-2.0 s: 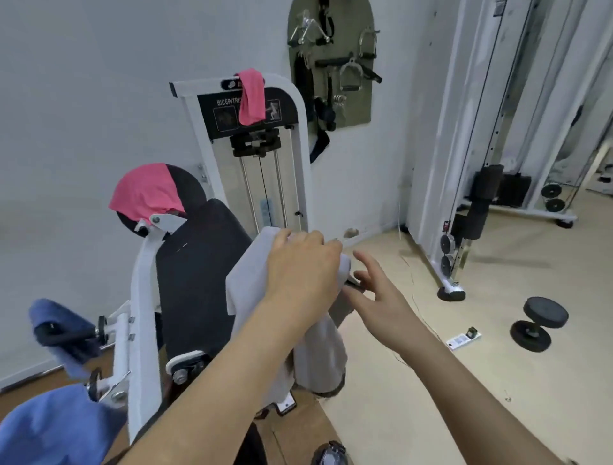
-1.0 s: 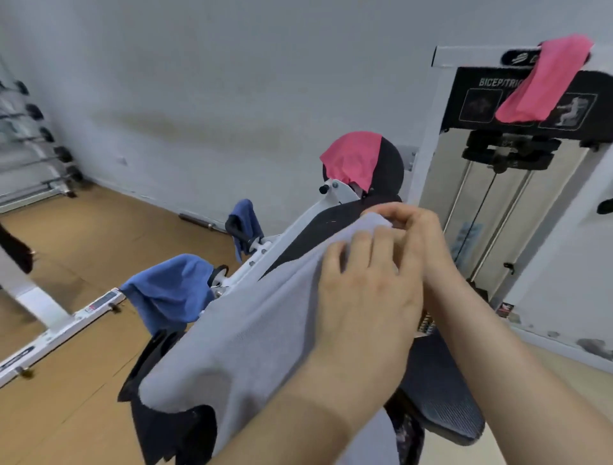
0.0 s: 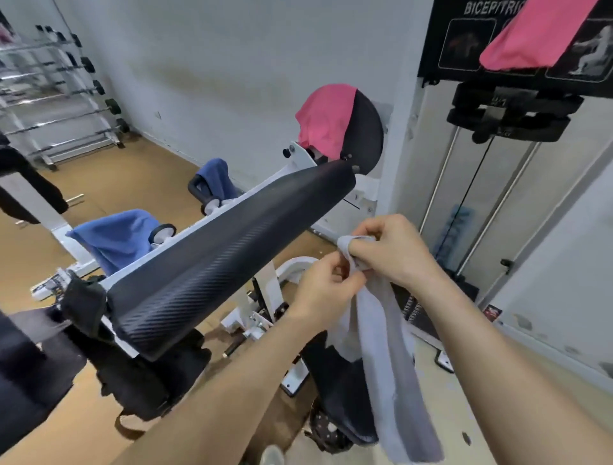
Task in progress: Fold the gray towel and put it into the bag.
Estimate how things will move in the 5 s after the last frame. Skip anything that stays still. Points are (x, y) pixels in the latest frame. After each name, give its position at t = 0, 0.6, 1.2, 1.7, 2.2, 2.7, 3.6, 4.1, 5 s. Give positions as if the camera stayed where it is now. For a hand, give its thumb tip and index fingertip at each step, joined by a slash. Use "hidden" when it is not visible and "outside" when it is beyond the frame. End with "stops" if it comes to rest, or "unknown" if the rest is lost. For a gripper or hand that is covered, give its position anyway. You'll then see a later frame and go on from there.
gray towel: (381, 345) (332, 279) (390, 320) (435, 464) outside outside (25, 218) (146, 204) (199, 255)
left hand: (364, 274)/(364, 274) (297, 206)/(303, 217) (404, 246)/(413, 231) (518, 412)/(497, 439) outside outside outside (108, 90)/(117, 82) (106, 206)/(109, 215)
right hand: (343, 241)/(350, 254) (392, 236)/(383, 240) (402, 291)/(390, 275) outside outside outside outside (58, 184)/(70, 168) (88, 233)/(107, 226)

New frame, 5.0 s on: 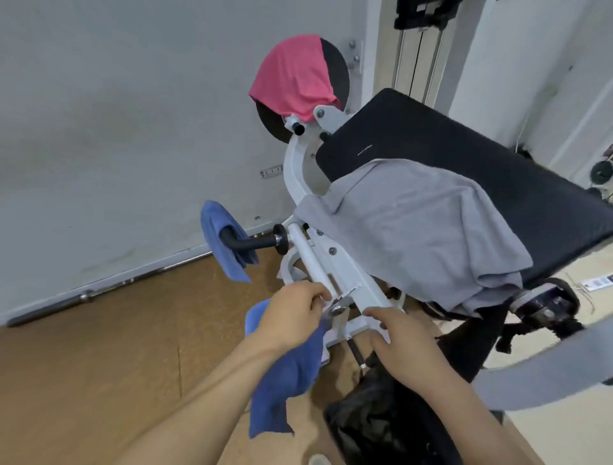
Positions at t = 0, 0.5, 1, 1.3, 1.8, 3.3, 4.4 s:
gray towel: (421, 230) (421, 230) (421, 230) (421, 230) (426, 237) (395, 180) (396, 194)
blue towel: (285, 372) (288, 376) (291, 389) (309, 362) stops
left hand: (314, 298)/(330, 300) (260, 306)/(256, 308) (265, 289)/(265, 297) (290, 226)/(301, 229) (336, 192)/(331, 191) (341, 133)/(351, 127) (458, 172)/(469, 170)
right hand: (369, 327)/(359, 303) (269, 305)/(281, 293) (280, 290)/(279, 293) (317, 234)/(325, 229) (347, 186)/(359, 166) (433, 112)/(441, 110) (491, 235)/(484, 235)

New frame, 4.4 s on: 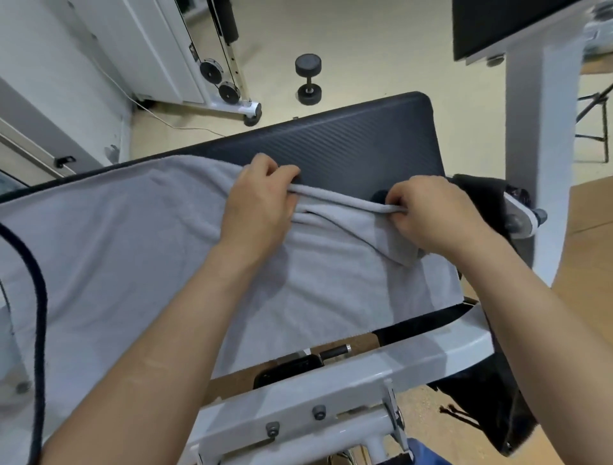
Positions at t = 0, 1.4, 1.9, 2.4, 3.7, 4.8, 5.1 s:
gray towel: (225, 268) (281, 234) (249, 244) (227, 258) (183, 269) (156, 285) (153, 284)
left hand: (290, 192)/(291, 179) (291, 347)/(278, 329) (289, 369)/(286, 349) (345, 344)/(364, 310) (192, 323)/(202, 345) (52, 389)/(54, 389) (52, 388)/(40, 397)
right hand: (402, 206)/(393, 211) (275, 297)/(252, 269) (354, 346)/(321, 303) (442, 270)/(454, 238) (240, 154)/(242, 151) outside outside

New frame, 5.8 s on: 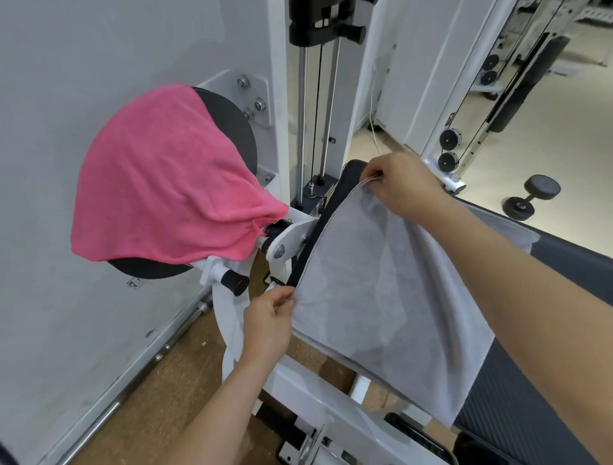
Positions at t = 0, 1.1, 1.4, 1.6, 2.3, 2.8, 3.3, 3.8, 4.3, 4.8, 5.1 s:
gray towel: (397, 288) (470, 315) (465, 302) (464, 301) (463, 283) (456, 283) (460, 287) (455, 291) (457, 294) (455, 297) (449, 293)
left hand: (289, 297)/(298, 285) (404, 206)/(427, 201) (409, 191)/(418, 182) (406, 192)/(406, 187) (456, 314)/(470, 317) (472, 376)/(468, 363) (459, 333)/(462, 309) (423, 338)/(432, 318) (342, 319)/(338, 325) (337, 329)/(344, 318) (366, 372)/(399, 362)
right hand: (377, 180)/(364, 184) (598, 279)/outside (592, 261)/outside (593, 258)/outside (590, 345)/(606, 328) (545, 396)/(543, 405) (545, 392)/(550, 404) (528, 409)/(523, 421) (527, 414)/(533, 447) (512, 416)/(529, 396) (466, 418)/(449, 388)

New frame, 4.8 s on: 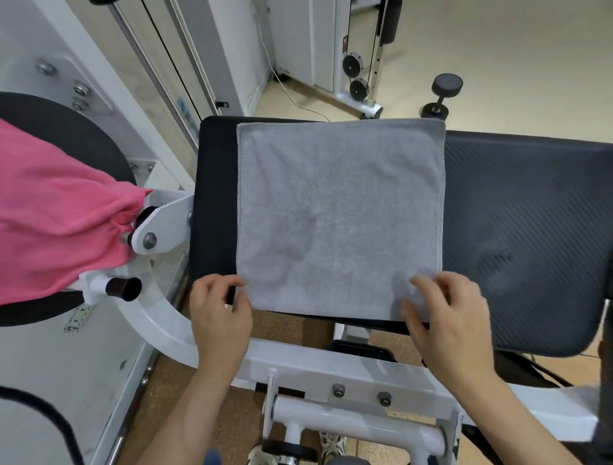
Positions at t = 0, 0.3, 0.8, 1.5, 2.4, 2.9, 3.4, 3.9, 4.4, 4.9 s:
gray towel: (340, 219) (338, 217) (340, 215) (340, 242) (340, 225) (339, 214) (344, 216) (346, 213) (335, 224) (335, 232)
left hand: (244, 291)/(246, 279) (289, 317)/(311, 297) (291, 295)/(293, 295) (291, 324)/(299, 315) (258, 205)/(262, 207) (252, 161)/(255, 161) (257, 167)/(252, 163) (293, 272)/(299, 273) (285, 286)/(290, 291) (281, 299)/(271, 291)
right hand: (410, 302)/(418, 280) (376, 320)/(359, 301) (373, 312)/(364, 301) (375, 331)/(380, 311) (431, 203)/(428, 221) (434, 175)/(431, 183) (426, 190)/(433, 178) (383, 82)/(368, 56) (364, 286)/(378, 263) (346, 306)/(351, 294)

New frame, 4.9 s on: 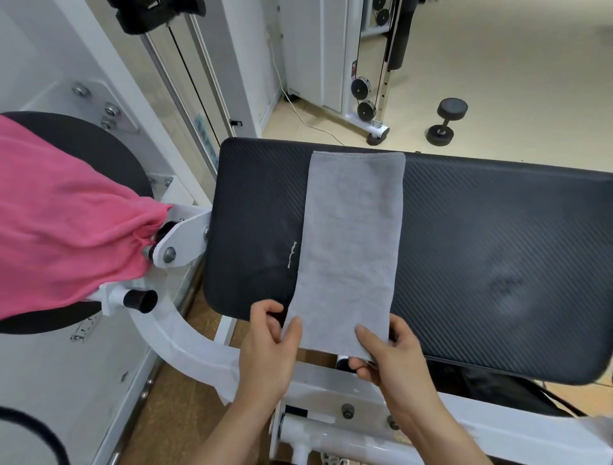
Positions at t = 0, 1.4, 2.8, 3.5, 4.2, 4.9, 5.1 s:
gray towel: (348, 251) (347, 263) (353, 239) (347, 265) (353, 252) (348, 356) (341, 456)
left hand: (294, 316)/(284, 308) (334, 240)/(337, 231) (324, 217)/(326, 205) (333, 288)/(328, 279) (333, 234)/(321, 228) (312, 352)/(335, 340) outside/(327, 435)
right hand: (358, 325)/(363, 314) (376, 231)/(374, 241) (383, 206)/(377, 197) (376, 307)/(371, 293) (370, 237)/(383, 226) (370, 314)/(378, 287) (358, 425)/(389, 375)

